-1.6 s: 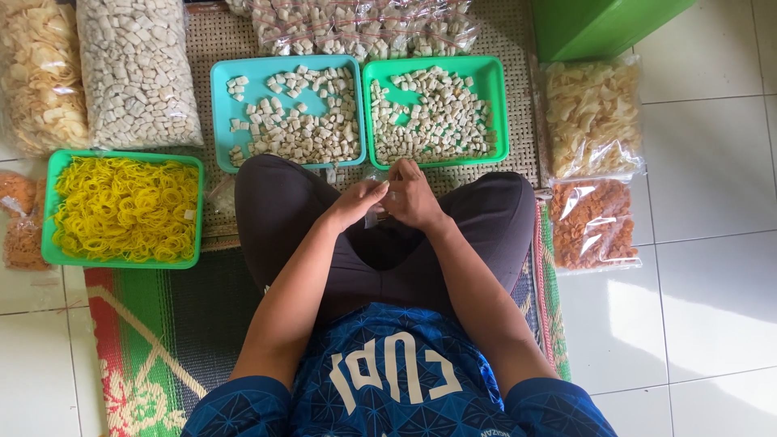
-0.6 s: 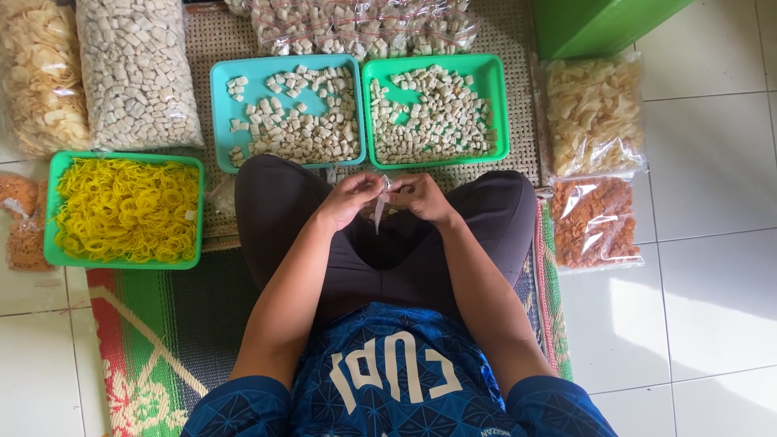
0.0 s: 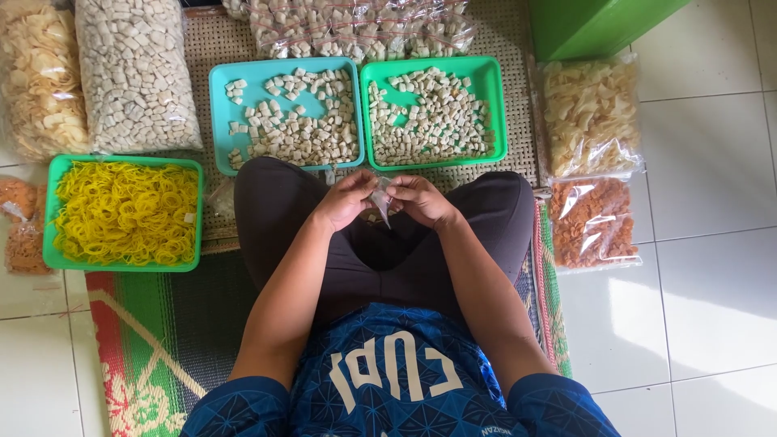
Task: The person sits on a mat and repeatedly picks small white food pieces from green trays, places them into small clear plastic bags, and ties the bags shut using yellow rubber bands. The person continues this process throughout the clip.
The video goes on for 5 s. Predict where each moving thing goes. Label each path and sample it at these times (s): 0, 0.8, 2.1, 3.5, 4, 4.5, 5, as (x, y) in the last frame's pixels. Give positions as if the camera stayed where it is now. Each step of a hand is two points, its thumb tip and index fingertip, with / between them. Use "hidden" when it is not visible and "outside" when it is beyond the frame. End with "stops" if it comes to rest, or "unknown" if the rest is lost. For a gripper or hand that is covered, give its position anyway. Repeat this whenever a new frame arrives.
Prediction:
small clear plastic bag: (381, 202) (383, 209) (368, 180) (373, 187) stops
left hand: (379, 181)/(379, 182) (378, 182)/(380, 185) (360, 163)/(383, 173) (393, 192)/(384, 191) stops
right hand: (388, 191)/(388, 192) (390, 192)/(387, 203) (416, 139)/(405, 133) (413, 141)/(410, 140) (449, 135)/(439, 109) (430, 126)/(423, 113) (418, 136)/(425, 124)

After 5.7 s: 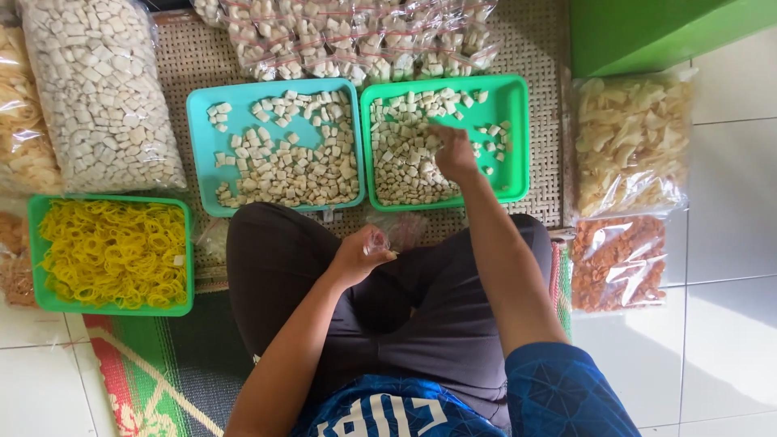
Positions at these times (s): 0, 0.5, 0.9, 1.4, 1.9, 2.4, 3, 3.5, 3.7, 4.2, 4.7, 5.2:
small clear plastic bag: (376, 244) (373, 246) (367, 278) (368, 295) (377, 263) (368, 254) (362, 282) (362, 289) (364, 269) (358, 254) (361, 253) (364, 281)
left hand: (396, 253)/(382, 245) (391, 251)/(382, 244) (360, 262)/(390, 269) (372, 272)/(386, 287) (384, 255)/(387, 269) (361, 235)/(384, 244) (364, 248)/(383, 279) (369, 256)/(364, 289) (358, 241)/(378, 255) (327, 222)/(375, 235) (338, 220)/(377, 236) (342, 242)/(376, 250)
right hand: (441, 148)/(426, 125) (402, 173)/(399, 164) (367, 262)/(371, 251) (366, 286)/(378, 297) (415, 182)/(409, 165) (400, 174)/(405, 169) (357, 275)/(365, 267) (360, 283)/(363, 280) (387, 234)/(384, 229) (392, 167)/(378, 156) (387, 189)/(388, 189) (353, 303)/(360, 283)

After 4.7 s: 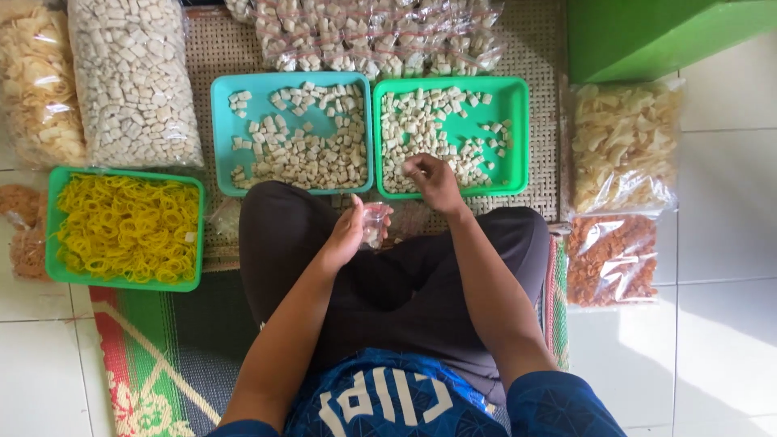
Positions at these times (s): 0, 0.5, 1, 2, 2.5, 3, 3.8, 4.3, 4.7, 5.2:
small clear plastic bag: (374, 226) (376, 251) (379, 259) (388, 255) (385, 265) (373, 231) (372, 232) (378, 236) (377, 250) (385, 256)
left hand: (355, 192)/(389, 212) (358, 210)/(389, 224) (377, 217)/(382, 249) (404, 259)/(406, 230) (404, 266)/(411, 252) (347, 194)/(392, 209) (356, 195)/(392, 218) (360, 204)/(380, 212) (368, 210)/(395, 225) (399, 240)/(388, 252)
right hand: (402, 165)/(403, 166) (368, 262)/(375, 246) (377, 250)/(380, 237) (385, 248)/(391, 242) (386, 244)/(385, 244) (405, 171)/(398, 163) (423, 167)/(421, 168) (386, 217)/(389, 210) (374, 255)/(379, 241) (391, 231)/(391, 233)

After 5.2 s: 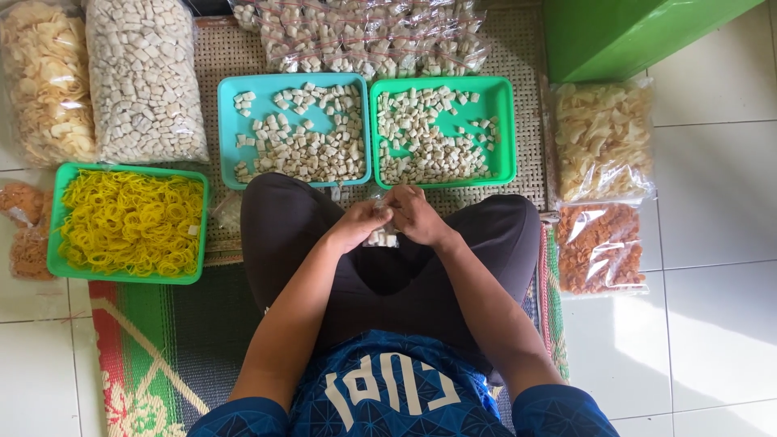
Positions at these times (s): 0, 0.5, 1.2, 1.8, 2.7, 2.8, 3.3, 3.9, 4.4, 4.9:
small clear plastic bag: (381, 229) (372, 198) (368, 186) (373, 211) (372, 191) (371, 190) (367, 188) (367, 198) (366, 209) (373, 218)
left hand: (394, 212)/(384, 225) (388, 193)/(386, 191) (357, 161)/(384, 175) (373, 179)/(384, 202) (362, 169)/(383, 175) (358, 168)/(380, 173) (354, 167)/(377, 171) (361, 166)/(382, 187) (359, 167)/(360, 206) (375, 179)/(401, 188)
right hand: (387, 206)/(387, 208) (445, 164)/(443, 153) (411, 136)/(407, 136) (377, 202)/(381, 200) (449, 166)/(457, 149) (436, 166)/(441, 149) (406, 170)/(403, 163) (372, 186)/(378, 180) (365, 207)/(371, 195) (368, 210)/(370, 202)

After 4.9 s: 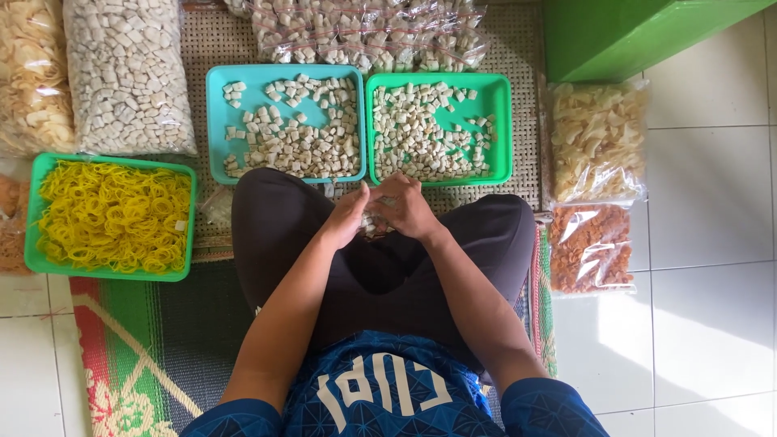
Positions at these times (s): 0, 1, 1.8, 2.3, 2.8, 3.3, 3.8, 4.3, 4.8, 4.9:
small clear plastic bag: (369, 218) (374, 199) (366, 196) (368, 209) (373, 205) (369, 190) (361, 188) (362, 207) (367, 205) (370, 207)
small white food piece: hidden (431, 153) (386, 163) hidden hidden hidden hidden hidden hidden hidden
left hand: (373, 179)/(398, 188) (374, 182)/(385, 194) (357, 172)/(377, 191) (371, 191)/(377, 203) (387, 204)/(382, 207) (378, 188)/(378, 187) (352, 161)/(369, 186) (357, 174)/(369, 198) (390, 210)/(381, 211) (384, 209)/(378, 214)
right hand: (364, 210)/(366, 202) (423, 146)/(417, 140) (380, 161)/(381, 155) (366, 202)/(370, 198) (383, 182)/(381, 178) (412, 139)/(400, 128) (395, 143)/(397, 135) (369, 190)/(370, 186) (379, 189)/(378, 189) (379, 194)/(379, 196)

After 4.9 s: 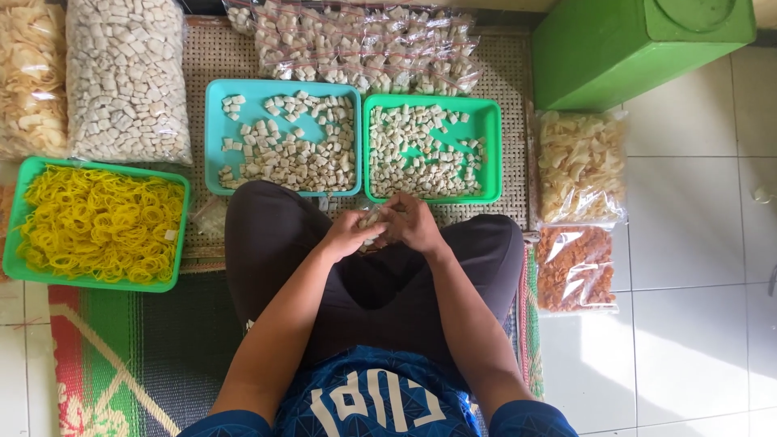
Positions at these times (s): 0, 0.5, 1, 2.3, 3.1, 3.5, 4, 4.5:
small clear plastic bag: (373, 225) (358, 201) (361, 199) (377, 232) (367, 208) (369, 207) (365, 231) (380, 246)
left hand: (387, 227)/(380, 231) (369, 196)/(371, 202) (348, 174)/(369, 196) (384, 220)/(387, 230) (350, 182)/(381, 200) (353, 179)/(380, 203) (355, 196)/(377, 220) (392, 231)/(372, 243)
right hand: (383, 212)/(382, 213) (446, 174)/(446, 159) (415, 162)/(418, 159) (378, 218)/(378, 216) (400, 152)/(391, 145) (393, 161)/(400, 151) (361, 225)/(372, 209) (386, 227)/(384, 224)

